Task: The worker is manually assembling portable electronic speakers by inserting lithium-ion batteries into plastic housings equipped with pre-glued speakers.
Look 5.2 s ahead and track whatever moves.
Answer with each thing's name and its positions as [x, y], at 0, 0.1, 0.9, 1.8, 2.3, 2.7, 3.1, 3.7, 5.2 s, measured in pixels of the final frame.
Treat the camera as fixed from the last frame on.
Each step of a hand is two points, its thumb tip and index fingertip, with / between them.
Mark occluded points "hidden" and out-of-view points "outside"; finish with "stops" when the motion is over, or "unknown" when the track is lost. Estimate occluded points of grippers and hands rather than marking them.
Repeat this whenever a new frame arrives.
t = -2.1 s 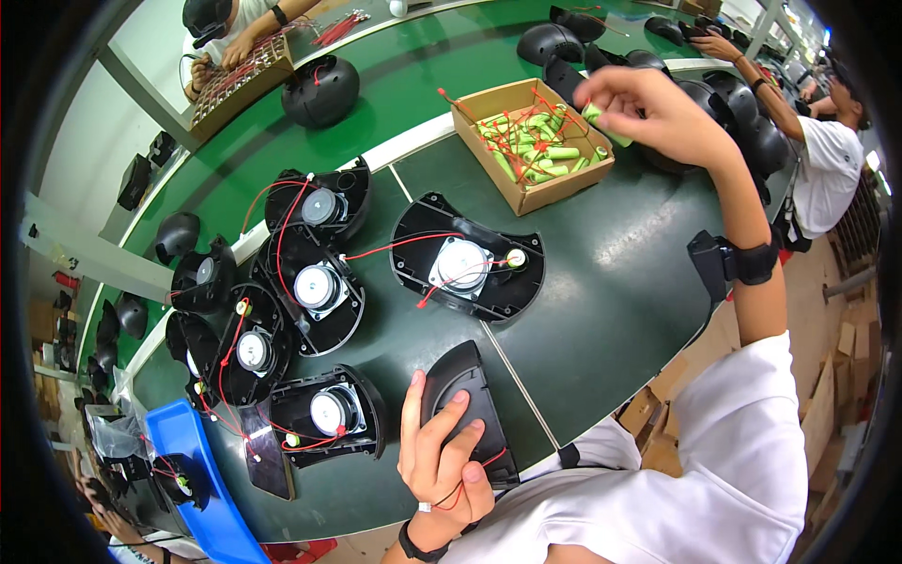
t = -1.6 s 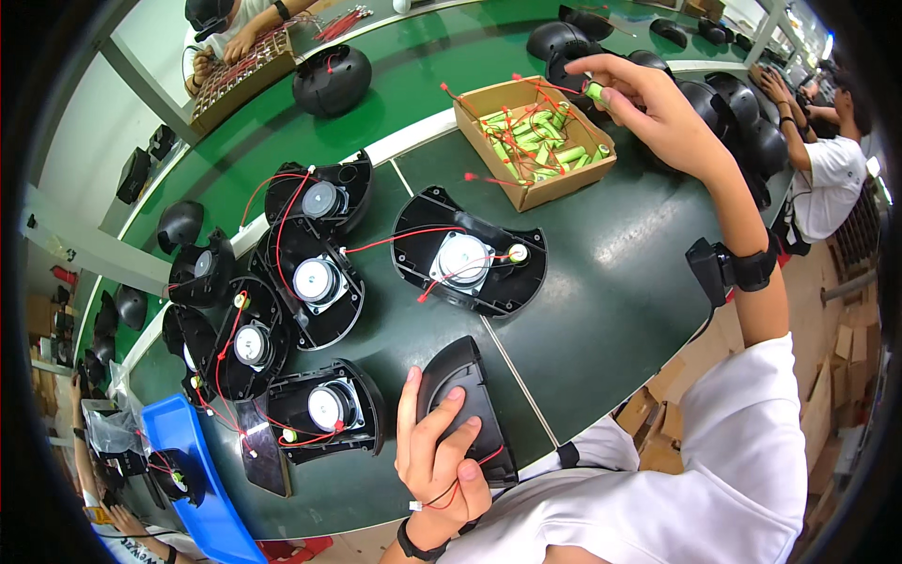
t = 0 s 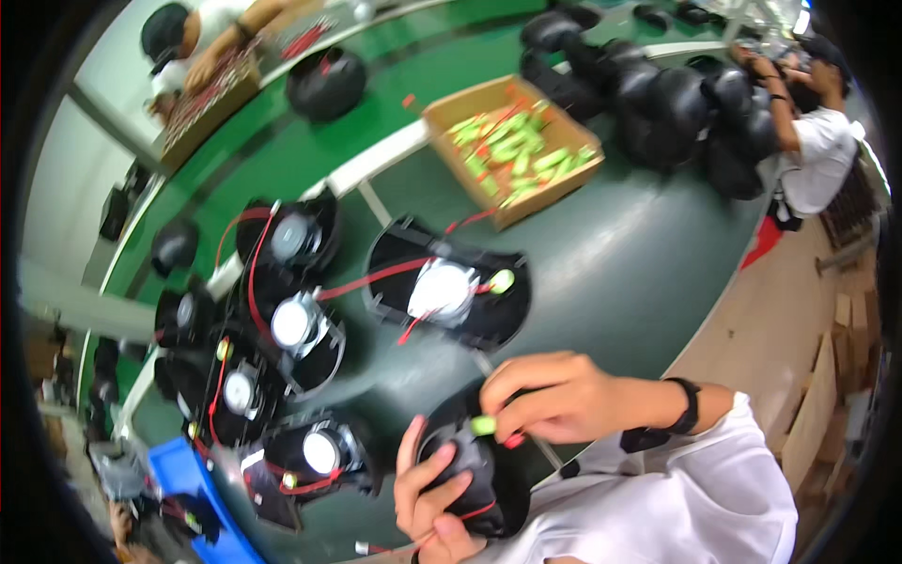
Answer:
black plastic speaker housing: [476, 465] [473, 467] [476, 452] [478, 453] [486, 449] [494, 443] [404, 495] [265, 124] [257, 117]
green battery with red wire: [485, 424] [489, 429] [515, 420] [507, 424] [506, 431] [456, 451] [384, 473] hidden [281, 91]
black plastic speaker housing: [448, 286] [448, 286] [448, 286] [448, 286] [448, 286] [448, 286] [448, 286] [448, 286] [402, 269]
left hand: [447, 519]/[467, 480] [460, 522]/[469, 481] [504, 503]/[492, 466] [492, 493]/[493, 468] [490, 491]/[489, 471] [489, 491]/[496, 469] [272, 548]/[356, 519] [516, 472]/[515, 458] [509, 443]/[509, 442]
right hand: [510, 424]/[504, 430] [507, 429]/[497, 427] [513, 422]/[518, 409] [518, 422]/[537, 411] [529, 428]/[477, 374] [525, 440]/[492, 396] [466, 452]/[385, 375] [272, 113]/[274, 108] [478, 316]/[458, 280]

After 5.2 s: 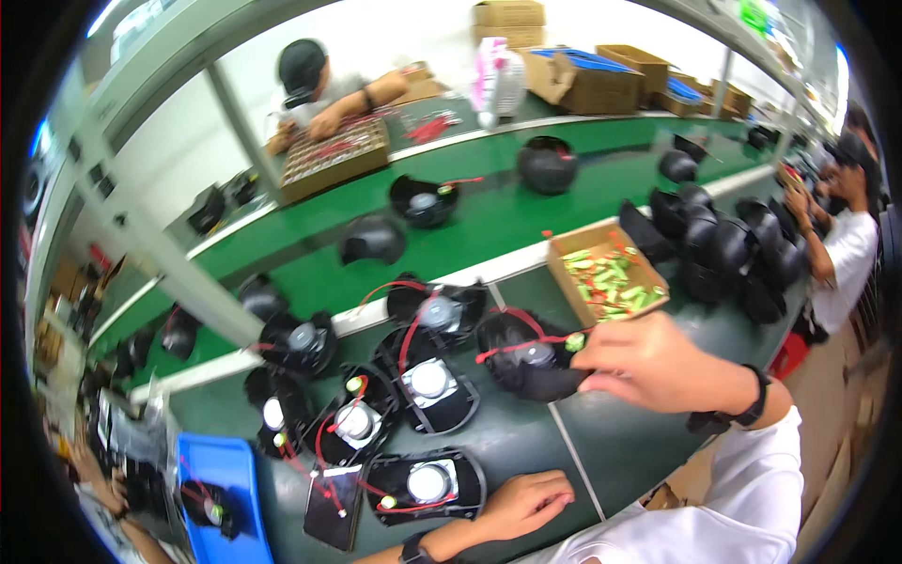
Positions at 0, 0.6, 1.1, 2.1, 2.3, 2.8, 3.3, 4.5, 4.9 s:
black plastic speaker housing: [533, 355] [280, 215] [284, 244] [326, 217] stops
black plastic speaker housing: hidden [197, 307] [197, 307] [221, 284] [207, 308] [72, 370] [550, 369] [519, 451] [507, 445]
left hand: [568, 498]/[566, 499] [590, 489]/[576, 489] [587, 483]/[573, 483] [495, 469]/[493, 468] [523, 468]/[522, 466] [575, 472]/[568, 475] [552, 481]/[491, 416] [472, 439]/[526, 415] [461, 431]/[526, 407]
right hand: [589, 389]/[585, 365] [281, 222]/[287, 219] [297, 253]/[295, 237] [212, 299]/[214, 285] [191, 331]/[193, 320] [80, 328]/[72, 281] [578, 413]/[555, 361] [637, 276]/[628, 261] [641, 263]/[627, 258]

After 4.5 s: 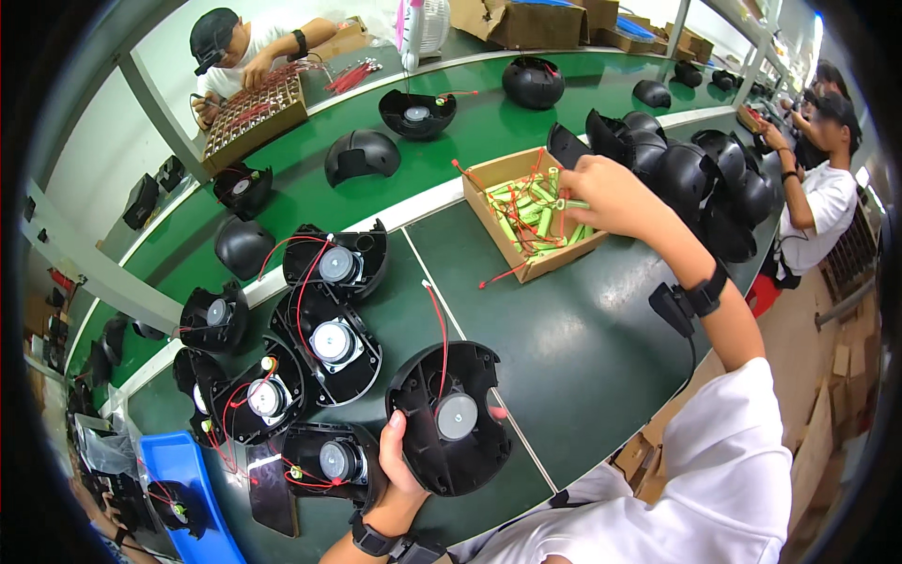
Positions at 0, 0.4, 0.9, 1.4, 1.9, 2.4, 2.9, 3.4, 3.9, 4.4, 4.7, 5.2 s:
black plastic speaker housing: [450, 416] [432, 410] [444, 405] [447, 410] [470, 410] [434, 420] [413, 417] [428, 404] [432, 402] [467, 425] [469, 407] [461, 380]
green battery with red wire: [574, 204] [578, 198] [466, 360] [486, 361] [587, 312] [495, 371] [491, 403] [476, 399] [479, 392] [505, 417] [508, 403] [495, 351]
left hand: [388, 407]/[456, 373] [373, 398]/[452, 365] [381, 395]/[458, 360] [403, 417]/[464, 373] [489, 443]/[426, 407] [458, 436]/[366, 399] [450, 447]/[353, 390] [431, 442]/[390, 364] [426, 436]/[390, 363] [445, 432]/[438, 359] [444, 406]/[454, 349] [430, 384]/[445, 348]
right hand: [579, 207]/[568, 190] [574, 187]/[558, 182] [490, 362]/[474, 337] [510, 357]/[483, 331] [613, 296]/[563, 276] [517, 374]/[496, 354] [494, 414]/[495, 391] [492, 429]/[468, 396] [495, 407]/[500, 386] [501, 427]/[477, 357] [501, 420]/[478, 365] [608, 406]/[601, 395]

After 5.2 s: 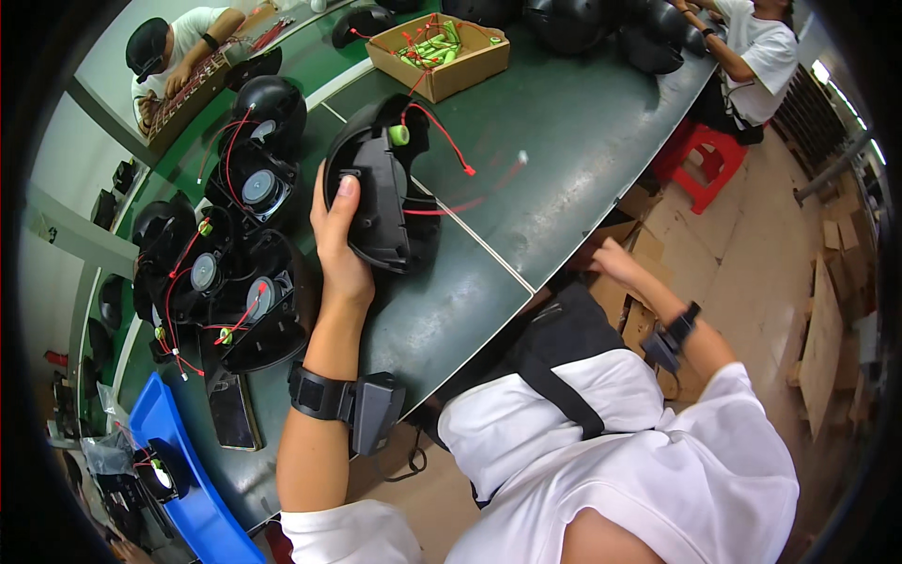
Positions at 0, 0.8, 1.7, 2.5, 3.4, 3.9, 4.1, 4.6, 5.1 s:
black plastic speaker housing: [378, 183] [372, 187] [383, 196] [401, 166] [388, 197] [368, 222] [377, 211] [366, 207] [233, 79]
green battery with red wire: [399, 135] [391, 139] [402, 155] [433, 119] [417, 146] [379, 187] [388, 179] [369, 166] [253, 45]
left hand: [339, 176]/[355, 154] [329, 182]/[352, 165] [352, 192]/[360, 159] [373, 158]/[384, 129] [377, 188]/[366, 150] [329, 225]/[358, 199] [333, 209]/[363, 191] [314, 214]/[373, 189] [383, 201]/[419, 185]
right hand: [581, 246]/[570, 240] [535, 282]/[530, 277] [628, 214]/[598, 244] [576, 317]/[587, 312] [581, 291]/[574, 279] [656, 224]/[654, 213] [686, 130]/[692, 128] [363, 116]/[342, 130] [268, 34]/[276, 50]

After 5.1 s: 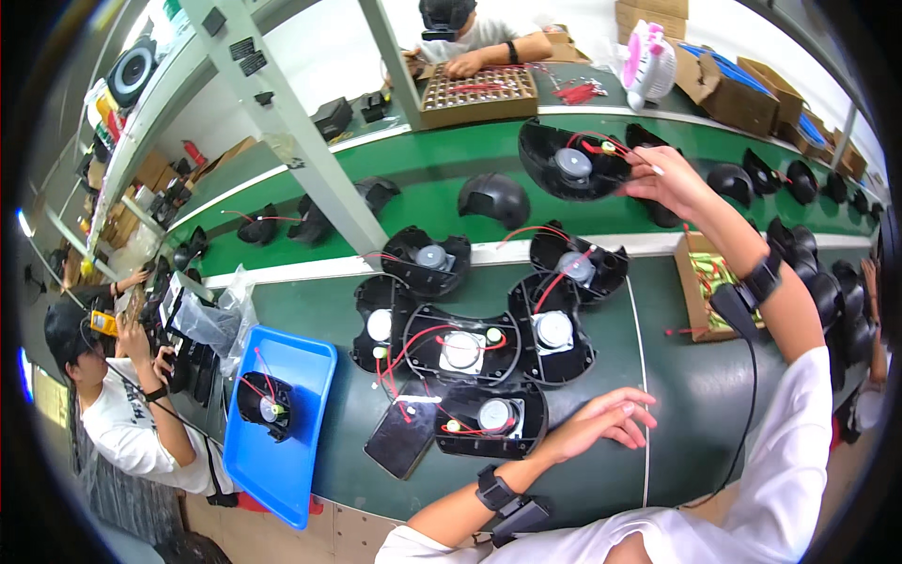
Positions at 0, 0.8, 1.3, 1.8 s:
black plastic speaker housing: [572, 162] [529, 154] stops
green battery with red wire: [607, 147] [552, 152] stops
black plastic speaker housing: [578, 264] [578, 264] [659, 258] [593, 435]
left hand: [628, 404]/[650, 401] [617, 399]/[636, 410] [599, 377]/[618, 357] [554, 378]/[609, 389]
right hand: [628, 153]/[621, 167] [576, 221]/[580, 201] [668, 265]/[661, 265] [679, 388]/[673, 356]

